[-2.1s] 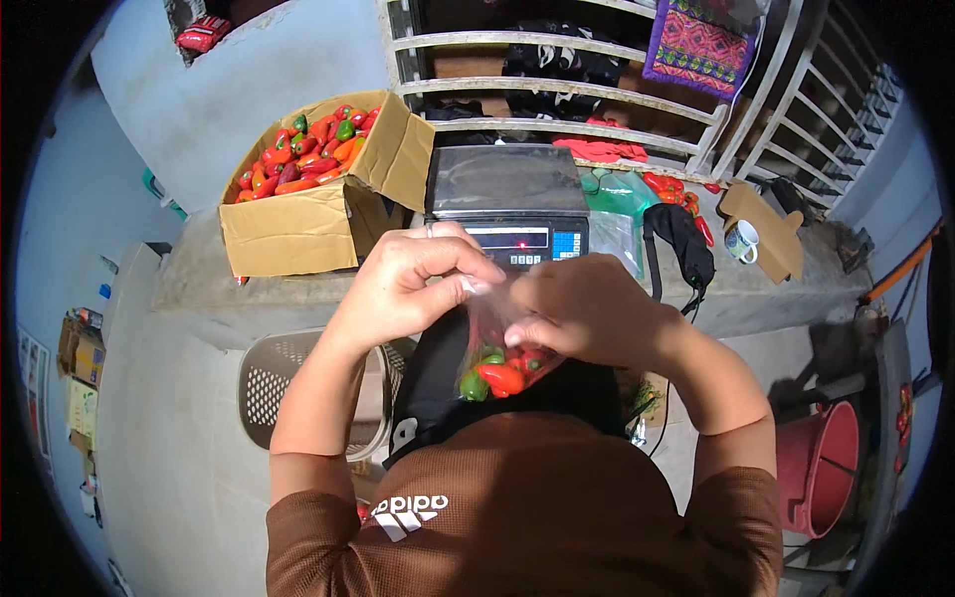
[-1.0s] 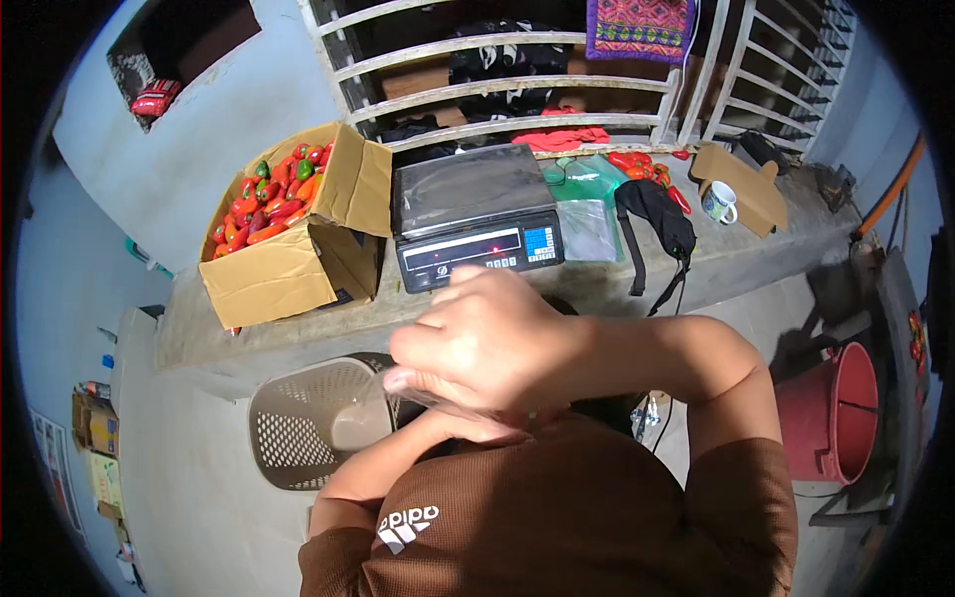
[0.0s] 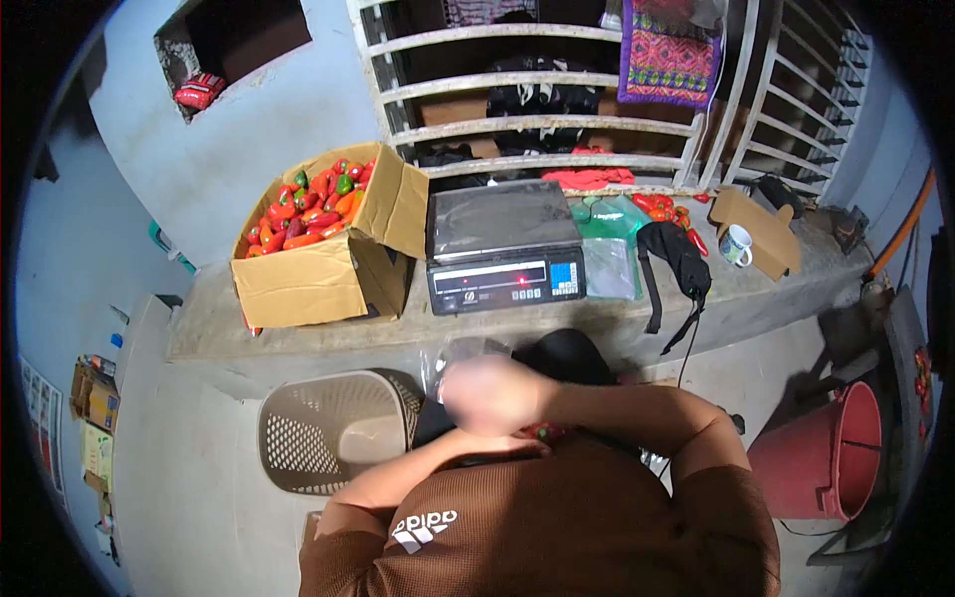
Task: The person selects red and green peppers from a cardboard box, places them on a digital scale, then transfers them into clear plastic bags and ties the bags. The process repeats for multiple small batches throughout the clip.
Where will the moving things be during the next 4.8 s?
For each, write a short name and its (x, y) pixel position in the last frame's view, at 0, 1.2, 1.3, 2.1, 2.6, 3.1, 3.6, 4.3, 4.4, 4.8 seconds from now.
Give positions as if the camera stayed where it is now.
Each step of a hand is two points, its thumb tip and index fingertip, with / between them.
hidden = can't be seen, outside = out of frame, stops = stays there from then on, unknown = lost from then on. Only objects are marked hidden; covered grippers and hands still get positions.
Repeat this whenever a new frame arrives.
clear plastic bag filled with peppers: (537, 433) (523, 359) (523, 368) (504, 335) (505, 361) (490, 346) (510, 381) (509, 360) (512, 365) (502, 409)
left hand: (536, 448)/(538, 427) (494, 320)/(489, 320) (492, 324)/(491, 322) (475, 306)/(479, 314) (488, 328)/(484, 345) (476, 325)/(492, 329) (485, 326)/(490, 332) (488, 335)/(492, 337) (496, 340)/(500, 345) (522, 386)/(524, 389)
right hand: (445, 395)/(452, 407) (516, 318)/(497, 338) (513, 327)/(495, 346) (522, 351)/(502, 390) (526, 332)/(506, 335) (531, 377)/(507, 360) (525, 356)/(495, 384) (536, 337)/(509, 334) (538, 327)/(502, 336) (495, 325)/(484, 323)

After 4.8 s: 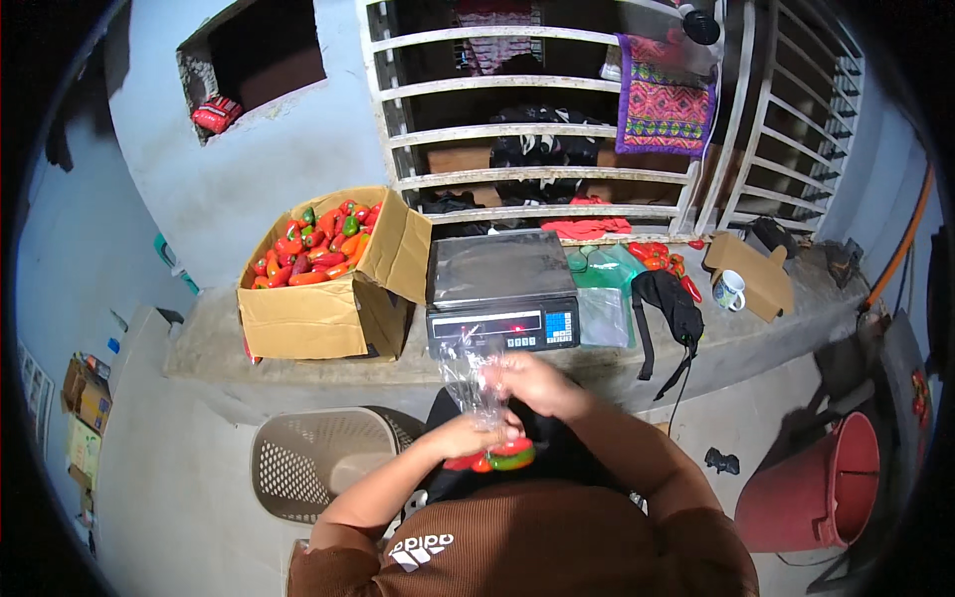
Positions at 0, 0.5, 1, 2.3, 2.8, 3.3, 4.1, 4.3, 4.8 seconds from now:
clear plastic bag filled with peppers: (494, 451) (431, 441) (454, 495) (492, 425) (586, 346) (512, 467) (539, 402) (567, 365) (538, 399)
left hand: (515, 430)/(517, 433) (487, 432)/(491, 434) (443, 504)/(436, 498) (536, 363)/(545, 347) (553, 482)/(573, 426) (534, 409)/(533, 432) (521, 374)/(523, 379) (532, 367)/(537, 369) (516, 406)/(520, 407)
right hand: (490, 371)/(480, 369) (468, 473)/(412, 458) (531, 472)/(516, 463) (524, 341)/(524, 330) (593, 300)/(596, 294) (585, 375)/(588, 372) (563, 400)/(543, 402) (544, 430)/(516, 427) (543, 377)/(538, 380)

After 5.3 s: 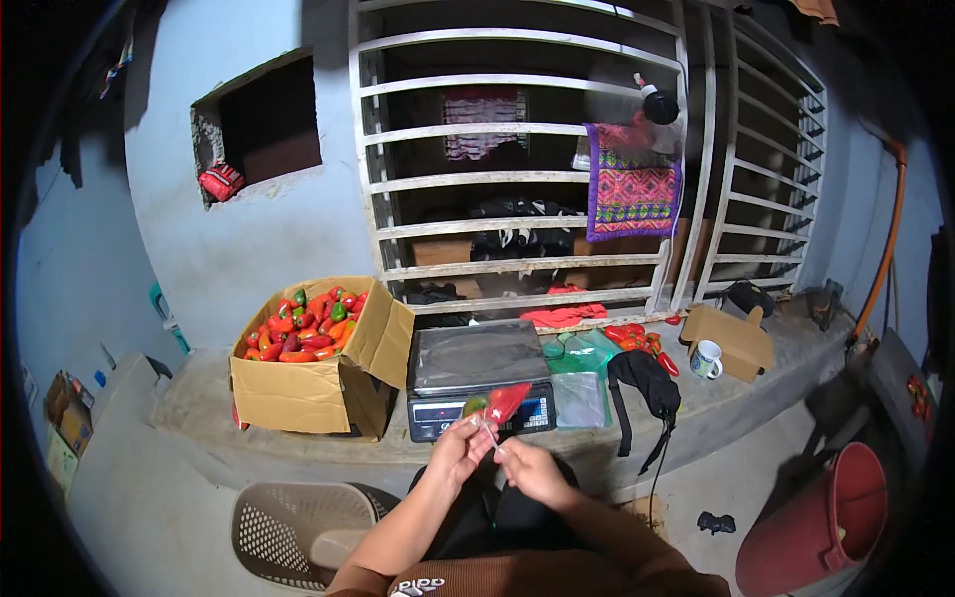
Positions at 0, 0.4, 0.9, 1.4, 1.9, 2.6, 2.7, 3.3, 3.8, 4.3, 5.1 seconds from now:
clear plastic bag filled with peppers: (497, 406) (488, 483) (509, 460) (503, 434) (517, 424) (513, 486) (515, 490) (522, 500) (530, 472) stops
left hand: (474, 419)/(481, 418) (478, 456)/(481, 459) (473, 471)/(475, 469) (486, 426)/(487, 432) (506, 401)/(506, 402) (497, 468)/(495, 467) (503, 466)/(504, 463) (523, 481)/(525, 480) (528, 483)/(531, 482) (525, 486)/(528, 485) (523, 486)/(524, 489)
right hand: (502, 451)/(499, 459) (507, 436)/(509, 449) (493, 483)/(486, 495) (506, 411)/(510, 410) (511, 386)/(515, 384) (505, 457)/(512, 467) (510, 459)/(515, 469) (529, 480)/(536, 480) stops

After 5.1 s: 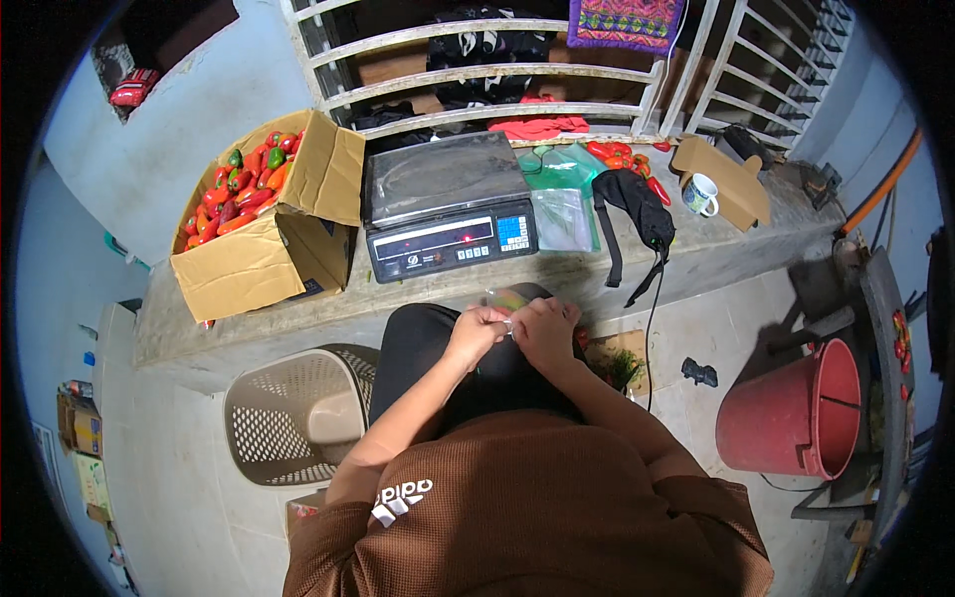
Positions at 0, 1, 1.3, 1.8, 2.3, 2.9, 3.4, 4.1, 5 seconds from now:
clear plastic bag filled with peppers: (507, 304) (506, 306) (504, 308) (506, 335) (512, 336) (525, 332) (479, 356) (473, 338) (359, 443)
left hand: (508, 325)/(509, 327) (507, 318)/(511, 326) (507, 325)/(505, 324) (507, 314)/(512, 318) (513, 315)/(518, 317) (520, 320)/(524, 325) (466, 332)/(470, 340) (482, 369)/(482, 345) (352, 428)/(348, 427)
right hand: (516, 322)/(521, 321) (513, 322)/(517, 314) (512, 324)/(520, 316) (517, 322)/(519, 318) (520, 315)/(526, 316) (530, 316)/(532, 316) (461, 312)/(462, 321) (729, 348)/(642, 127) (557, 380)/(537, 254)

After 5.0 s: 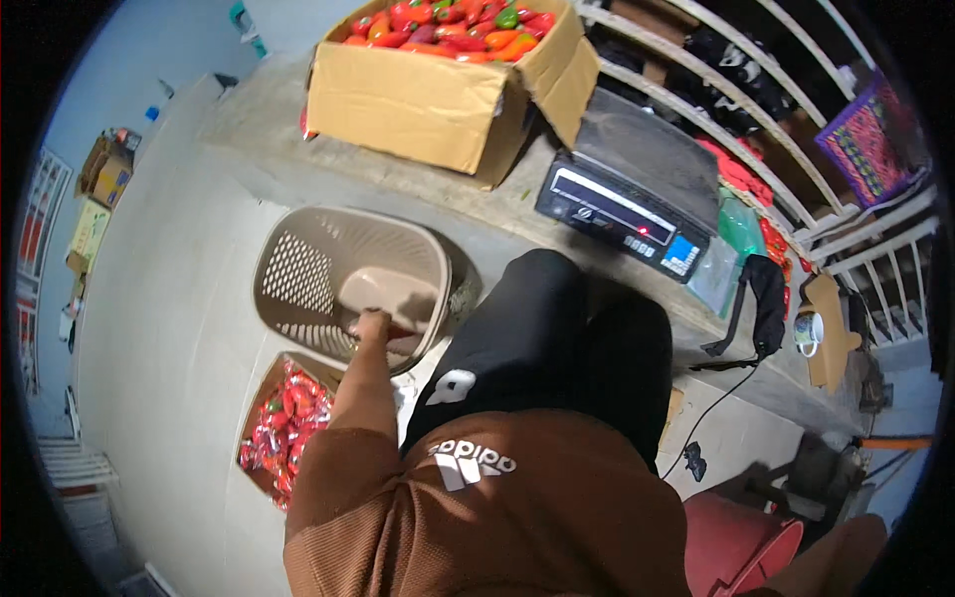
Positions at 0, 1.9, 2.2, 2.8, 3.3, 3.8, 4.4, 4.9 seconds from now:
clear plastic bag filled with peppers: (385, 331) (433, 327) stops
handful of one green and two orange-red peppers: hidden hidden hidden hidden (500, 28) (493, 13) (662, 157) (652, 150)
left hand: (386, 314)/(382, 310) (504, 81)/(485, 62) (502, 89)/(478, 69) (505, 51)/(513, 21) (518, 61)/(509, 36) (519, 23)/(497, 9) (670, 184)/(668, 153) (464, 55)/(438, 44)
right hand: (740, 470)/(781, 353) (672, 267)/(680, 257) (672, 267)/(681, 257) (695, 299)/(704, 294) stops

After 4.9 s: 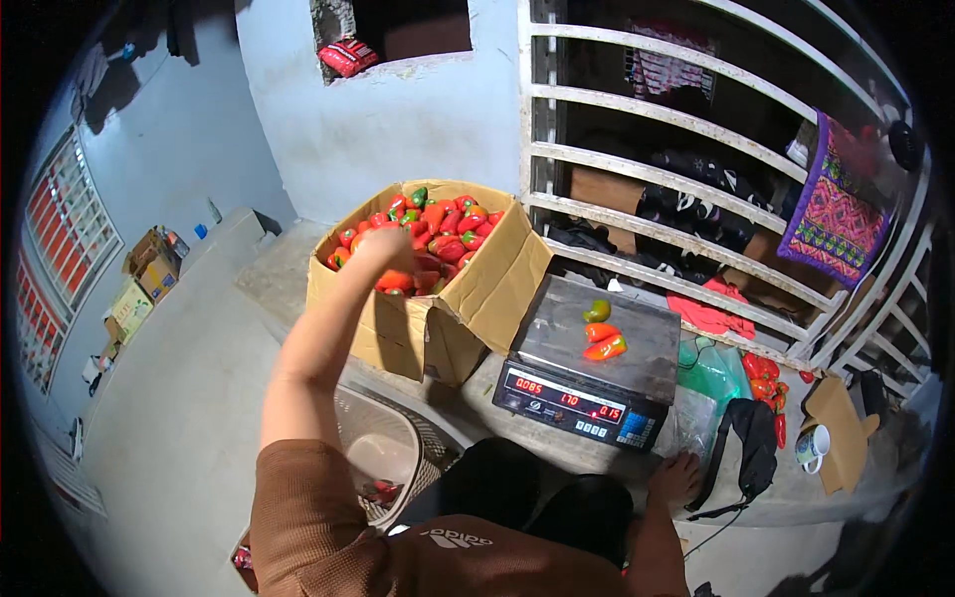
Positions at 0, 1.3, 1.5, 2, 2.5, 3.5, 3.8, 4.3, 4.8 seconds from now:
long orange-red pepper: (392, 279) (569, 330) stops
empty clear plastic bag: (686, 424) (686, 424) (686, 424) (686, 424) (686, 424) (612, 447) (572, 463) (525, 479) (522, 468)
left hand: (423, 273)/(407, 259) (552, 355)/(544, 336) (522, 461)/(524, 444) (521, 458)/(522, 445) (525, 456)/(530, 447) (558, 433)/(562, 439) (516, 439)/(520, 446) (460, 451)/(474, 448) (444, 445)/(462, 440)
right hand: (674, 460)/(686, 453) (669, 459)/(682, 451) (669, 459)/(682, 451) (669, 458)/(679, 452) (673, 454)/(680, 455) (642, 459)/(664, 441) (629, 452)/(638, 435) (602, 481)/(603, 470) (583, 485)/(572, 474)

